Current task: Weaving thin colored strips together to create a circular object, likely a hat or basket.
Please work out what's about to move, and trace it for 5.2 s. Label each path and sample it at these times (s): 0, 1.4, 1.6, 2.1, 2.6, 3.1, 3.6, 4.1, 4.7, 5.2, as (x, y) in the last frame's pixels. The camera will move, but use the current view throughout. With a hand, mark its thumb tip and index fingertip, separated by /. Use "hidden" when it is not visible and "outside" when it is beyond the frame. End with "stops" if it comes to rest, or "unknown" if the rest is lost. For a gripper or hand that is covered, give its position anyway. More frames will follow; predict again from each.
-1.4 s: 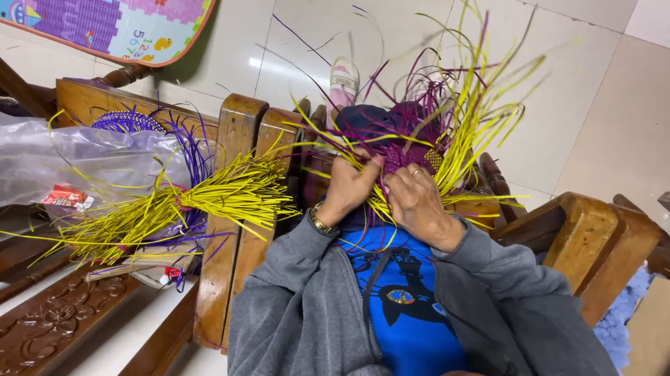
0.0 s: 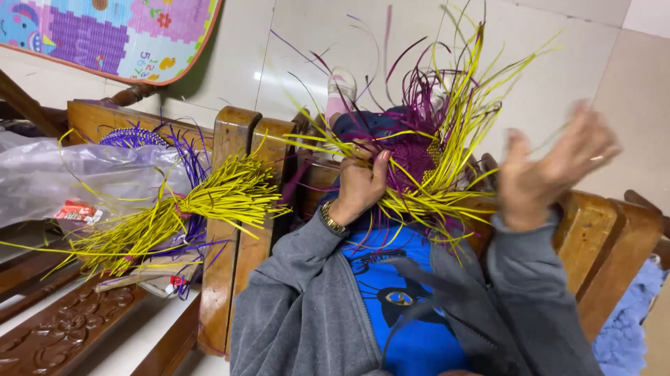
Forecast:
left hand: (387, 155)/(373, 175) (374, 145)/(382, 137) (368, 153)/(375, 144) (367, 158)/(357, 160) (386, 157)/(388, 156) (387, 166)/(384, 166) (385, 160)/(389, 159) (386, 161)/(392, 162) (389, 164)/(393, 161) (389, 162)/(392, 167)
right hand: (513, 126)/(588, 107) (395, 167)/(394, 162) (395, 167)/(393, 161) (394, 167)/(391, 160) (397, 168)/(393, 162) (393, 167)/(380, 155) (401, 179)/(399, 171) (404, 179)/(399, 179) (402, 171)/(402, 177) (400, 165)/(394, 167)

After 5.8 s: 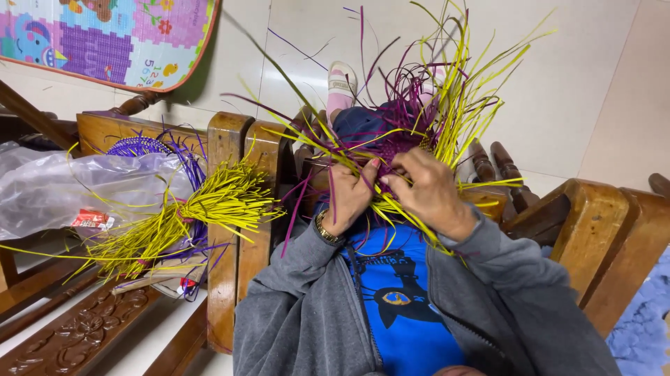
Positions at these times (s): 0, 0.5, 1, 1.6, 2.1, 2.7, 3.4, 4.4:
left hand: (378, 157)/(383, 160) (373, 162)/(377, 168) (367, 143)/(367, 138) (369, 187)/(362, 156) (369, 163)/(376, 168) (368, 167)/(363, 179) (377, 155)/(380, 162) (356, 178)/(362, 178)
right hand: (387, 175)/(392, 164) (393, 176)/(389, 175) (382, 189)/(385, 179) (379, 180)/(381, 172) (384, 169)/(366, 168) (374, 159)/(366, 156) (382, 162)/(380, 161) (360, 175)/(355, 172)

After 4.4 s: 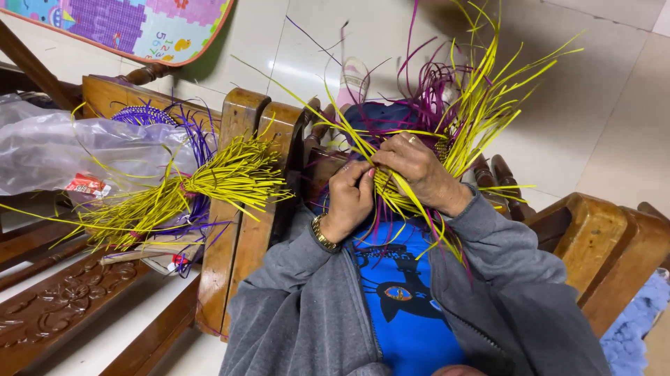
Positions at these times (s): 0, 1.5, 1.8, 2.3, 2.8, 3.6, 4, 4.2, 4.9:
left hand: (370, 168)/(376, 169) (375, 160)/(379, 162) (375, 160)/(385, 159) (372, 158)/(379, 163) (378, 152)/(380, 150) (386, 158)/(379, 156) (369, 119)/(366, 130) (354, 109)/(356, 126) (362, 148)/(361, 159)
right hand: (377, 163)/(373, 161) (379, 155)/(375, 146) (385, 184)/(381, 168) (386, 172)/(379, 164) (386, 152)/(383, 149) (382, 176)/(395, 176) (381, 209)/(386, 188) (382, 208)/(384, 187) (421, 220)/(413, 214)

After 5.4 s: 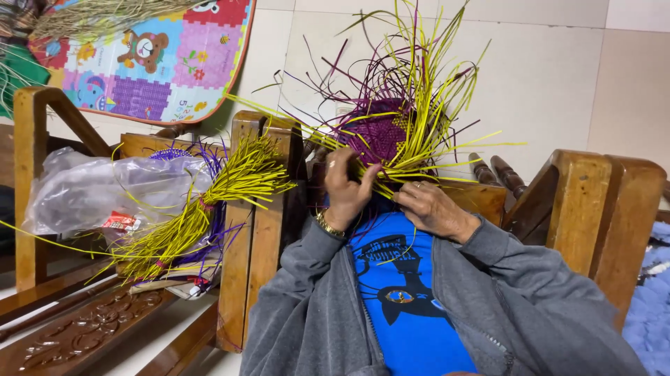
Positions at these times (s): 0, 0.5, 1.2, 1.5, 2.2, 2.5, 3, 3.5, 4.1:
tied bundle of yellow strips: (205, 198) (205, 198) (205, 198) (205, 198) (203, 209) (200, 208) (202, 206) (202, 205) (197, 210)
left hand: (380, 167)/(358, 153) (387, 167)/(366, 153) (386, 167)/(361, 153) (358, 183)/(343, 174) (263, 174)/(258, 167) (258, 173)/(252, 161) (242, 181)/(243, 178) (234, 180)/(239, 176) (239, 181)/(240, 171)
right hand: (399, 206)/(397, 203) (445, 209)/(430, 202) (446, 209)/(441, 201) (446, 210)/(443, 204) (577, 316)/(544, 292) (525, 287)/(511, 261) (548, 248)/(542, 228) (546, 243)/(540, 224) (528, 243)/(527, 221)

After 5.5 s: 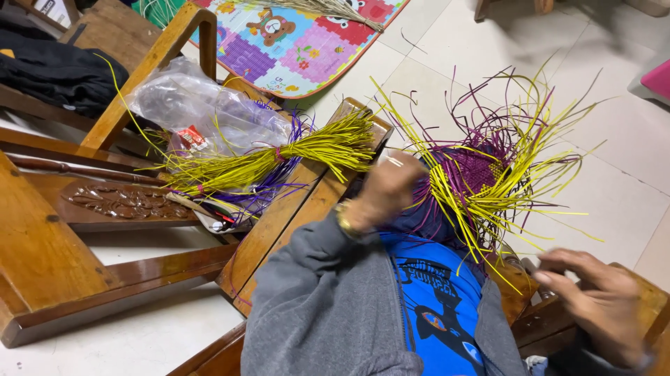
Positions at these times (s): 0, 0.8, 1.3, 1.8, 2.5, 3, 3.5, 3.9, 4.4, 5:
single yellow strip: (368, 162) (502, 241) (540, 225) (564, 207) (425, 214) (296, 231) hidden hidden hidden hidden
left hand: (407, 172)/(425, 173) (491, 249)/(500, 240) (450, 203)/(453, 205) (394, 179)/(400, 177) (432, 219)/(436, 210) (387, 211)/(390, 212) (253, 151)/(255, 157) (268, 162)/(274, 162) (280, 157)/(279, 154) (287, 150)/(287, 147)
right hand: (535, 276)/(540, 265) (513, 242)/(508, 245) (641, 262)/(637, 262) unknown

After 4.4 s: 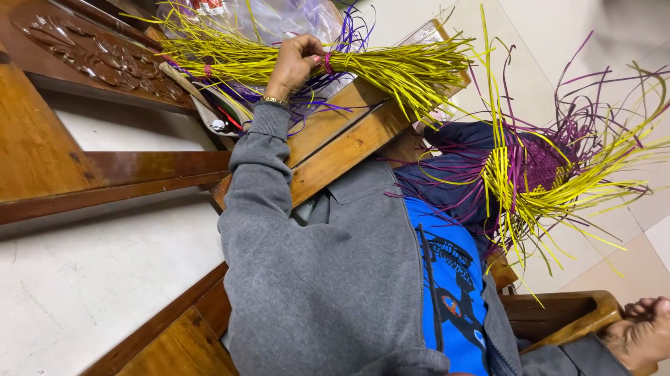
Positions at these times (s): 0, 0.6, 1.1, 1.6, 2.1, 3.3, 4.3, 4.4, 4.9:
tied bundle of yellow strips: (326, 63) (331, 56) (335, 56) (338, 57) (340, 58) (342, 57) (321, 74) (323, 72) (327, 70)
left hand: (320, 58)/(322, 54) (335, 52)/(338, 49) (333, 56)/(340, 50) (333, 56)/(344, 51) (344, 54)/(347, 53) (437, 45)/(440, 43) (389, 78)/(391, 77) (395, 89)/(400, 90) (393, 94)/(396, 101)
right hand: (664, 300)/(657, 308) (658, 300)/(664, 303) (657, 301)/(664, 302) (658, 299)/(661, 303) (656, 300)/(661, 303) (654, 297)/(658, 300) (645, 288)/(642, 299) stops

